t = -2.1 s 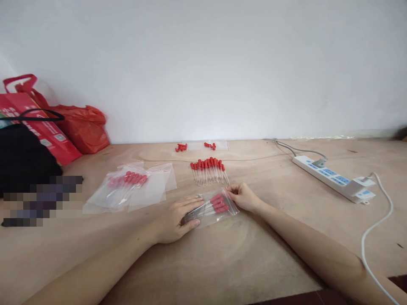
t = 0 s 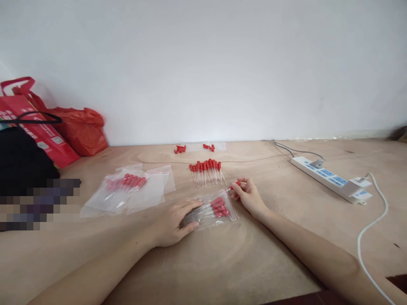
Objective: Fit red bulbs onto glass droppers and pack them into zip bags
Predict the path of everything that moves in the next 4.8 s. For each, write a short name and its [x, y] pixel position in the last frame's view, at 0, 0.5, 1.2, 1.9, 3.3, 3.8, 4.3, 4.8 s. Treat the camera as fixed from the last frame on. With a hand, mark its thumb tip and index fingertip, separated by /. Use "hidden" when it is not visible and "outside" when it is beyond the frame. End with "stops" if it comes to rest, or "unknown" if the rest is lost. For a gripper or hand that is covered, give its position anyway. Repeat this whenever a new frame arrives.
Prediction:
clear zip bag with droppers: [209, 211] [209, 211] [210, 210] [211, 210] [129, 193] stops
glass dropper with red bulb: [231, 188] [216, 199] [210, 201] [210, 201] hidden hidden hidden hidden
left hand: [196, 224]/[203, 204] [197, 224]/[203, 203] [197, 224]/[203, 204] [197, 223]/[205, 206] [138, 178]/[127, 171] unknown
right hand: [232, 183]/[238, 183] [222, 196]/[222, 194] [223, 196]/[215, 198] [229, 202]/[223, 203] [223, 194]/[221, 192] [223, 194]/[221, 194] [223, 194]/[221, 194] [231, 182]/[229, 183]

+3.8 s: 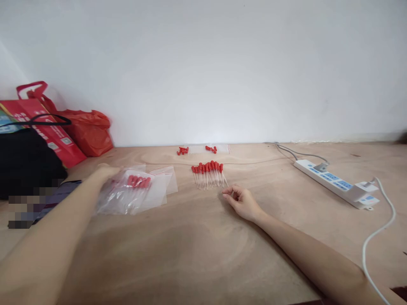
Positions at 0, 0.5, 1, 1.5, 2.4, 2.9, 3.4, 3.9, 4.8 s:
clear zip bag: hidden hidden [185, 207] [197, 218] [210, 215] [210, 215] [210, 212] [209, 213] [212, 214]
glass dropper with red bulb: hidden hidden [224, 174] [225, 173] [243, 192] [235, 195] [219, 207] [215, 212] [216, 215]
glass dropper with red bulb: hidden hidden hidden hidden [224, 175] [224, 175] [224, 175] [224, 175] [237, 174]
right hand: [225, 196]/[223, 196] [225, 196]/[223, 196] [233, 184]/[231, 185] [223, 165]/[223, 169] [248, 178]/[249, 178] [242, 182]/[245, 184] [229, 205]/[233, 202] [228, 211]/[226, 209] [233, 175]/[235, 165]

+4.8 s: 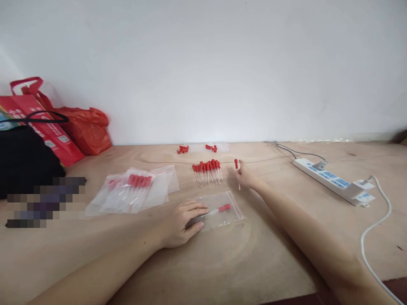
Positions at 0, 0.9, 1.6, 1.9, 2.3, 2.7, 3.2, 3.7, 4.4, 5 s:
glass dropper with red bulb: [238, 173] [225, 203] [218, 210] stops
glass dropper with red bulb: hidden hidden [221, 172] [219, 170] [230, 172] [246, 191] [246, 189] [228, 200] [218, 207] [218, 207]
glass dropper with red bulb: hidden hidden [218, 172] [218, 172] [226, 170] [243, 180] [254, 181] [256, 188] [254, 187] [250, 190]
left hand: [202, 225]/[210, 213] [203, 224]/[209, 205] [202, 225]/[204, 216] [202, 225]/[206, 216] [202, 225]/[206, 215] [202, 224]/[207, 213] [203, 224]/[208, 212] [203, 224]/[209, 207] [203, 224]/[206, 213] [203, 224]/[208, 211]
right hand: [234, 173]/[235, 163] [232, 200]/[236, 199] [220, 166]/[221, 165] [214, 161]/[215, 163] [228, 154]/[229, 160] [253, 174]/[251, 177] [257, 175]/[255, 177] [235, 197]/[236, 197] [260, 189]/[260, 186] [258, 190]/[260, 190]

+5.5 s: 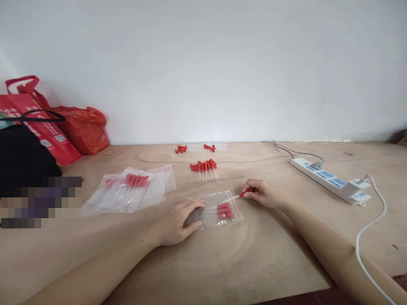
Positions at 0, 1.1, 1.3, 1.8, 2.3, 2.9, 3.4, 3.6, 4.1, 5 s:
clear zip bag: [214, 211] [213, 208] [212, 208] [212, 208] [214, 210] [213, 209] [213, 207] [213, 207] [206, 213] [116, 189]
glass dropper with red bulb: [237, 197] [213, 203] [213, 203] [213, 203] [213, 203] [213, 203] hidden hidden hidden hidden
glass dropper with red bulb: [216, 171] [216, 171] [214, 169] [232, 170] [240, 185] [230, 191] [217, 200] [214, 199] hidden hidden
left hand: [200, 223]/[206, 208] [198, 224]/[202, 213] [199, 224]/[205, 209] [199, 224]/[206, 206] [200, 224]/[206, 207] [199, 224]/[205, 208] [200, 223]/[206, 203] [199, 222]/[206, 204] [199, 207]/[199, 193] [123, 174]/[107, 166]
right hand: [242, 195]/[243, 197] [215, 163]/[215, 162] [209, 160]/[209, 161] [239, 154]/[240, 158] [251, 173]/[252, 178] [238, 181]/[241, 184] [223, 196]/[222, 195] [223, 193]/[220, 195] [219, 197]/[210, 194] [221, 198]/[217, 196]

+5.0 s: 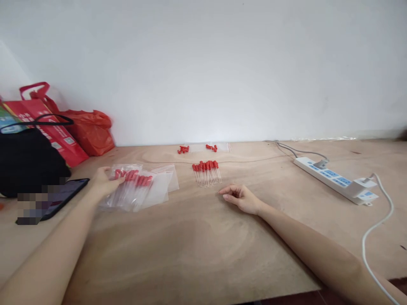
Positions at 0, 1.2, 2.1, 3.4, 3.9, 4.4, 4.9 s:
clear zip bag: [121, 188] [130, 190] stops
clear zip bag: hidden [161, 178] [205, 212] [210, 211] stops
glass dropper with red bulb: hidden hidden [218, 170] [218, 170] [218, 170] [219, 171] [225, 162]
left hand: [127, 175]/[113, 167] [159, 179]/[162, 174] [201, 226]/[214, 212] [198, 222]/[209, 210] [199, 223]/[209, 211] [199, 224]/[209, 211] [197, 221]/[208, 210]
right hand: [223, 197]/[219, 196] [223, 198]/[219, 197] [226, 210]/[223, 212] [216, 167]/[220, 168] [219, 167]/[221, 173] [214, 170]/[218, 173] [222, 158]/[223, 167]

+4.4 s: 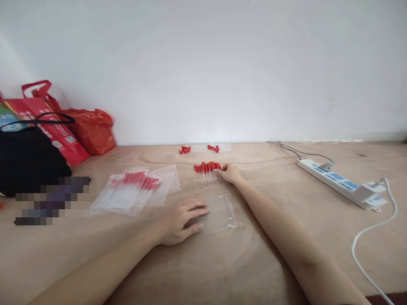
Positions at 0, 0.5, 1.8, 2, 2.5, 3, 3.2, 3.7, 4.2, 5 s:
glass dropper with red bulb: [221, 172] [227, 163] [227, 202] [222, 206] [220, 207] [221, 213] stops
glass dropper with red bulb: hidden [224, 172] [224, 172] [224, 172] [224, 172] [224, 172] [224, 172] [228, 169] [247, 185] [222, 208]
left hand: [202, 227]/[211, 213] [199, 224]/[211, 212] [200, 228]/[208, 206] [200, 227]/[208, 205] [201, 227]/[209, 207] [201, 229]/[209, 213] [201, 229]/[204, 219] [200, 230]/[204, 218] [199, 230]/[207, 209] [200, 230]/[208, 210]
right hand: [216, 171]/[221, 174] [224, 159]/[226, 168] [236, 197]/[238, 195] [232, 202]/[235, 200] [231, 200]/[234, 198] [233, 207]/[229, 208] [231, 184]/[232, 185] [226, 170]/[226, 165] [247, 182]/[250, 178] [231, 203]/[233, 205]

